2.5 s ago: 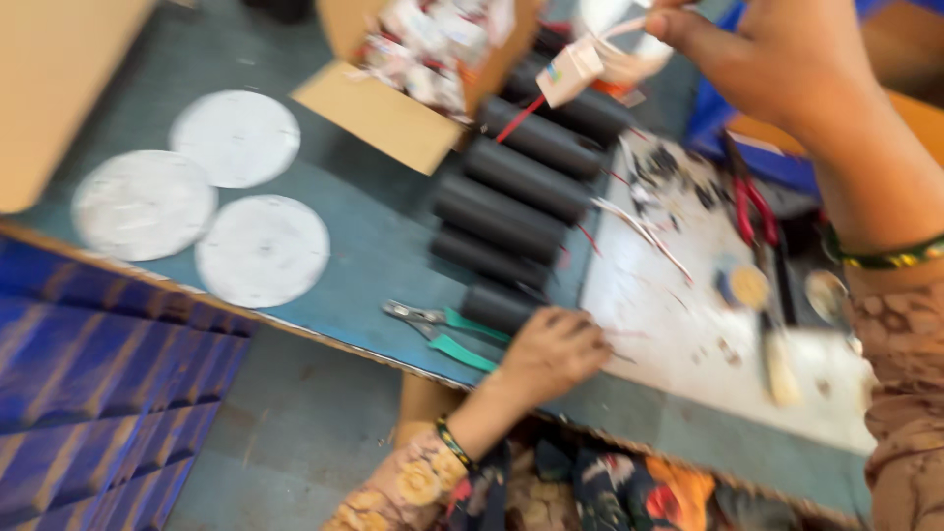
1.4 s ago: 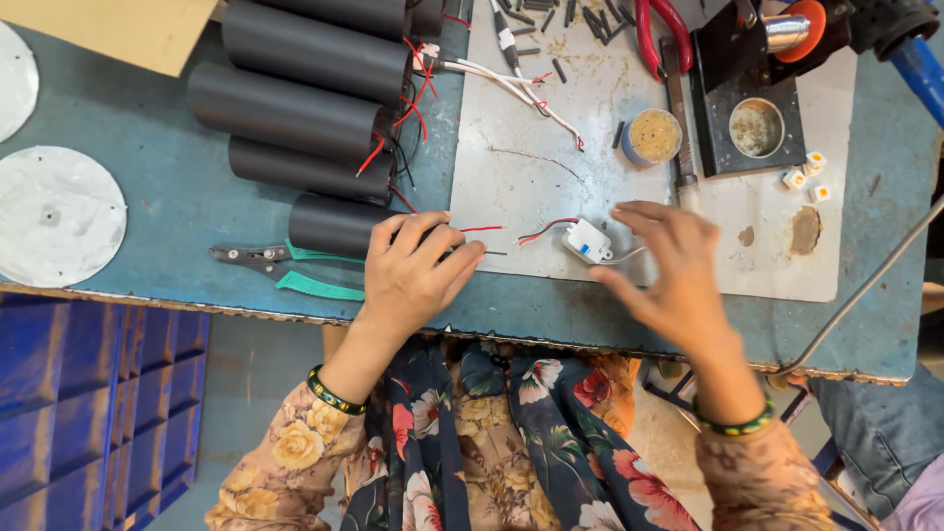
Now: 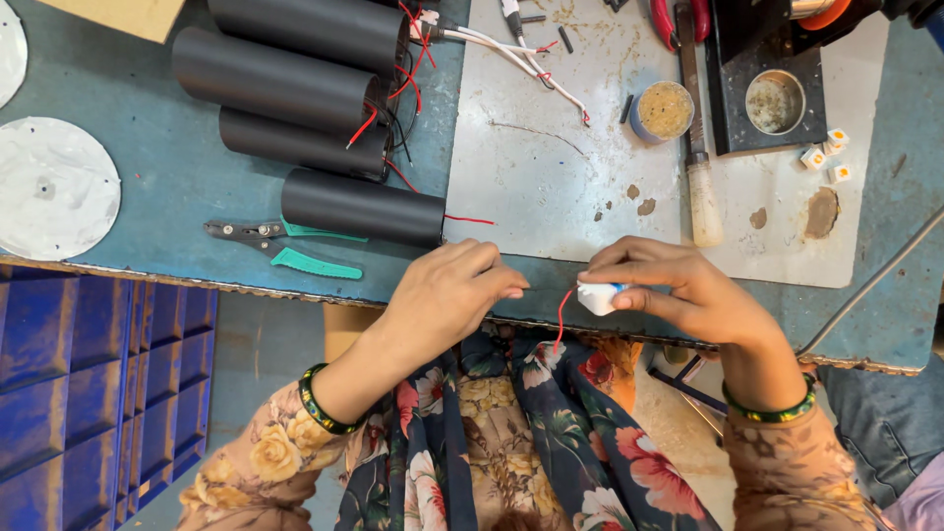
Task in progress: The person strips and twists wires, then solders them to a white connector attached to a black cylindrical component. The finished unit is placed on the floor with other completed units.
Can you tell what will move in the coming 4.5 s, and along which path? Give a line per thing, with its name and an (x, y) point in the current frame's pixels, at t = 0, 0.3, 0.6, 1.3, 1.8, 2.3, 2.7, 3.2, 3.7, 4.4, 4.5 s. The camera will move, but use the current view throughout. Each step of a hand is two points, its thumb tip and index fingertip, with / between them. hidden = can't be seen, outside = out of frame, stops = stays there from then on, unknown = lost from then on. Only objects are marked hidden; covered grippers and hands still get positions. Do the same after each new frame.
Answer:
white connector module with wires: (602, 296) (622, 274) (615, 276) (626, 259) (623, 276) (650, 263) (667, 270) (640, 280) (603, 218) stops
left hand: (514, 292)/(517, 284) (510, 286)/(511, 263) (512, 280)/(509, 262) (552, 312)/(536, 265) (510, 275)/(521, 265) (490, 269)/(466, 249) (541, 292)/(539, 274) (528, 274)/(534, 277) (497, 271)/(501, 262) (550, 274)/(558, 234) (553, 261)/(566, 218)
right hand: (618, 303)/(588, 278) (632, 292)/(612, 252) (627, 293)/(606, 252) (623, 276)/(621, 236) (628, 294)/(616, 254) (657, 285)/(652, 245) (667, 292)/(668, 251) (644, 298)/(636, 259) (599, 238)/(602, 199) (601, 241)/(601, 206) (602, 243)/(601, 208)

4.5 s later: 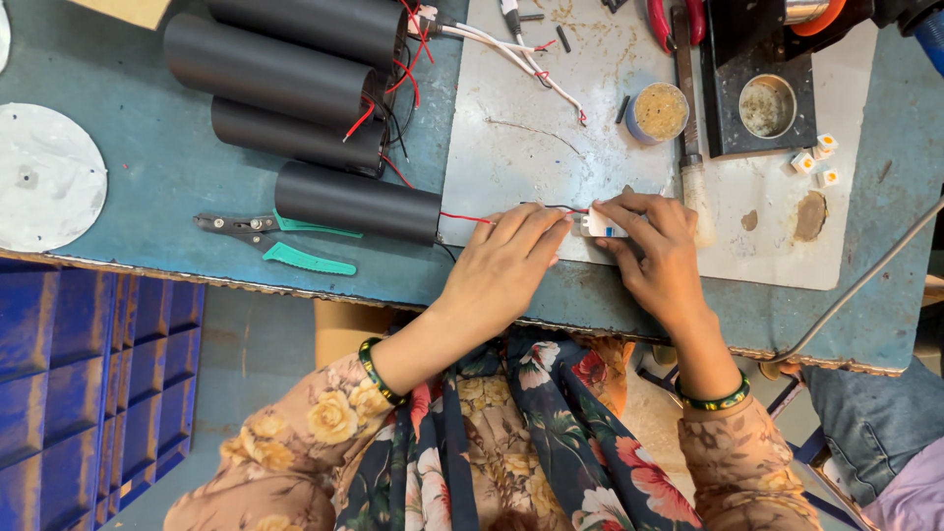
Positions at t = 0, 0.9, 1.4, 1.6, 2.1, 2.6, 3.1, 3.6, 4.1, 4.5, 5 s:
left hand: (551, 259)/(565, 217) (546, 244)/(568, 215) (476, 286)/(520, 248) (476, 304)/(504, 259) (522, 267)/(525, 219) (512, 262)/(526, 215) (507, 299)/(516, 255) (440, 286)/(458, 262) (448, 274)/(464, 257) (472, 230)/(484, 219) (468, 234)/(482, 215)
right hand: (600, 242)/(600, 207) (594, 249)/(595, 213) (585, 252)/(584, 215) (578, 243)/(571, 217) (560, 219)/(563, 211) (564, 216)/(569, 211) (580, 235)/(582, 218) (589, 249)/(586, 239) (610, 244)/(614, 211) (596, 248)/(602, 216) (676, 206)/(699, 183)

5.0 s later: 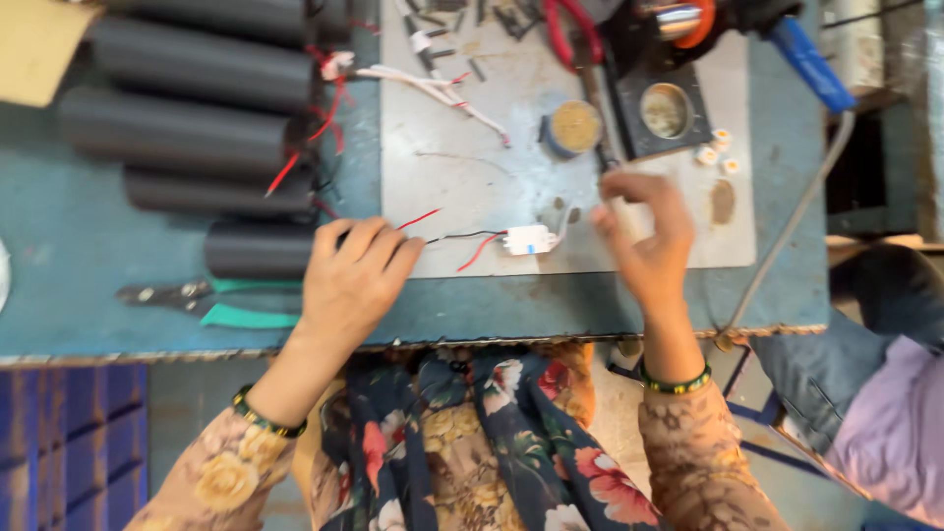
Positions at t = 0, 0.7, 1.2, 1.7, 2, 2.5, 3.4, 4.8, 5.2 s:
black cylinder with wires: (292, 251) (289, 251) (281, 240) (276, 243) (274, 244) (270, 245) (264, 250) stops
blue soldering iron: (788, 35) (807, 33) (685, 225) (543, 257) (521, 259) (510, 259) (490, 269) (482, 288) (484, 290)
right hand: (599, 210)/(615, 186) (835, 58)/(816, 65) (735, 228)/(749, 212) (602, 269)/(628, 239) (583, 268)/(608, 241) (571, 265)/(593, 241) (550, 268)/(568, 247) (541, 293)/(561, 268) (547, 295)/(566, 267)

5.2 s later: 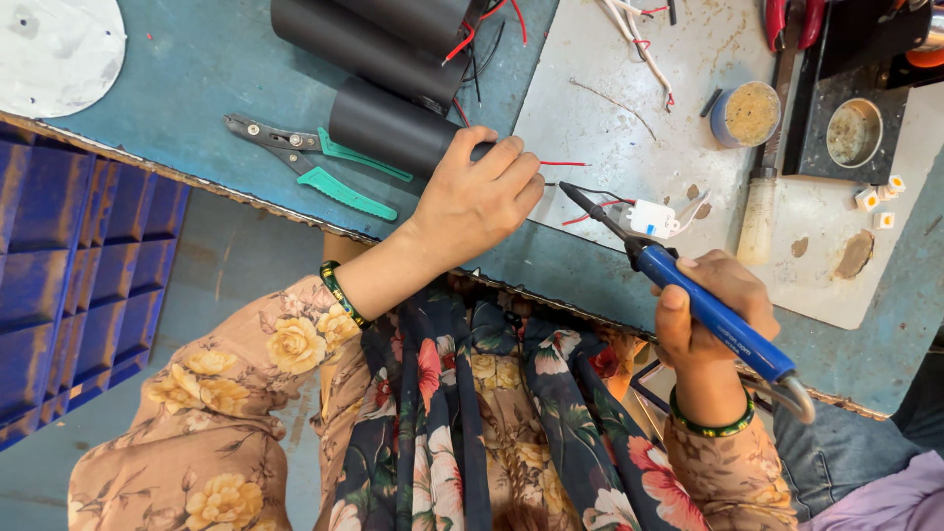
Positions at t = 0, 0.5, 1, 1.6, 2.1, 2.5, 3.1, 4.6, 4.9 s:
blue soldering iron: (658, 265) (655, 260) (653, 259) (691, 267) (721, 267) (770, 267) (775, 230) (828, 248) (826, 248)
left hand: (526, 192)/(530, 179) (528, 193)/(529, 178) (528, 191)/(529, 176) (528, 191)/(529, 175) (530, 190)/(531, 175) (529, 191)/(533, 177) (529, 188)/(533, 175) (531, 189)/(542, 171) (548, 199)/(551, 183)
right hand: (670, 288)/(699, 265) (670, 283)/(699, 264) (667, 280)/(694, 259) (716, 301)/(747, 273) (749, 299)/(774, 276) (813, 305)/(820, 280) (807, 248)/(807, 238) (886, 279)/(838, 263) (885, 279)/(839, 257)

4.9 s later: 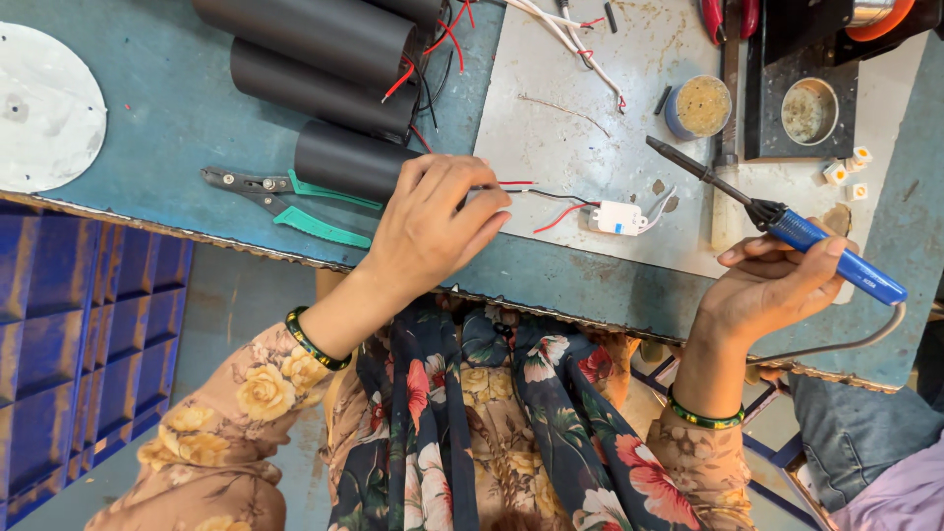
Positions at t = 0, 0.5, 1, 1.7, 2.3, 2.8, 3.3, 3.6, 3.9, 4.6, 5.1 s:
white connector module with wires: (618, 218) (618, 218) (618, 218) (620, 212) (621, 207) (616, 217) (622, 214) (620, 212) (620, 206) (607, 184) (603, 190)
blue soldering iron: (789, 229) (793, 239) (638, 231) (633, 216) (647, 232) (697, 197) (693, 186) (698, 186) (705, 195) (702, 178) (647, 138)
left hand: (501, 216)/(499, 202) (491, 226)/(499, 216) (494, 224)/(502, 221) (492, 221)/(499, 220) (490, 225)/(498, 225) (494, 228)/(501, 222) (498, 221)/(506, 217) (495, 213)/(502, 209) (500, 192)/(505, 185) (504, 181)/(505, 169) (488, 172)/(497, 168)
right hand: (847, 254)/(804, 236) (850, 269)/(800, 247) (691, 245)/(643, 243) (684, 228)/(636, 232) (698, 248)/(658, 232) (748, 218)/(696, 214) (743, 210)/(692, 204) (749, 209)/(698, 203) (757, 217)/(707, 207) (754, 200)/(703, 190) (702, 154)/(662, 136)

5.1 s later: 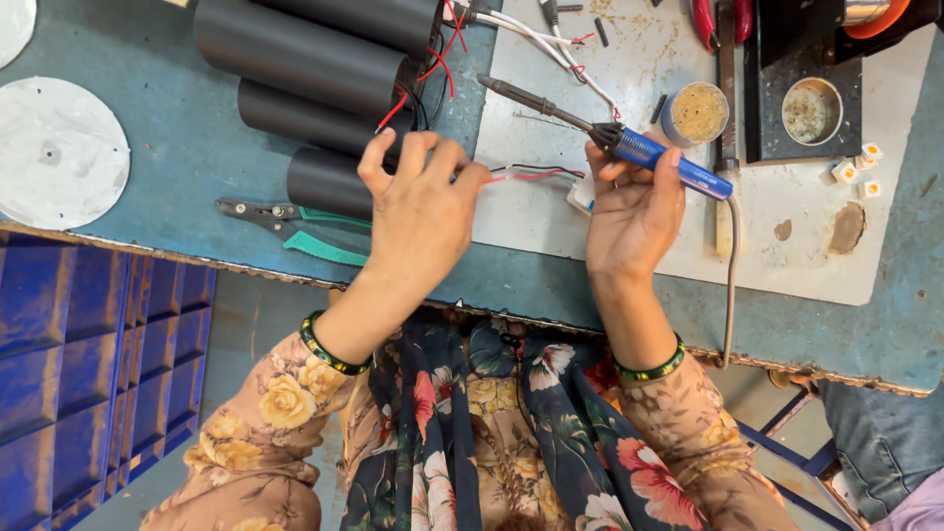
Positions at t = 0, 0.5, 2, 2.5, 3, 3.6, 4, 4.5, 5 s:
blue soldering iron: (627, 145) (694, 191) (610, 243) (616, 241) (605, 239) (598, 234) (593, 234) stops
left hand: (473, 183)/(482, 179) (471, 184)/(478, 183) (474, 195)/(474, 194) stops
right hand: (681, 158)/(642, 142) (755, 214)/(723, 190) (626, 258)/(649, 240) (632, 253)/(653, 235) (621, 248)/(642, 234) (611, 239)/(632, 227) (603, 240)/(622, 226) (606, 248)/(628, 230) (600, 247)/(620, 233)

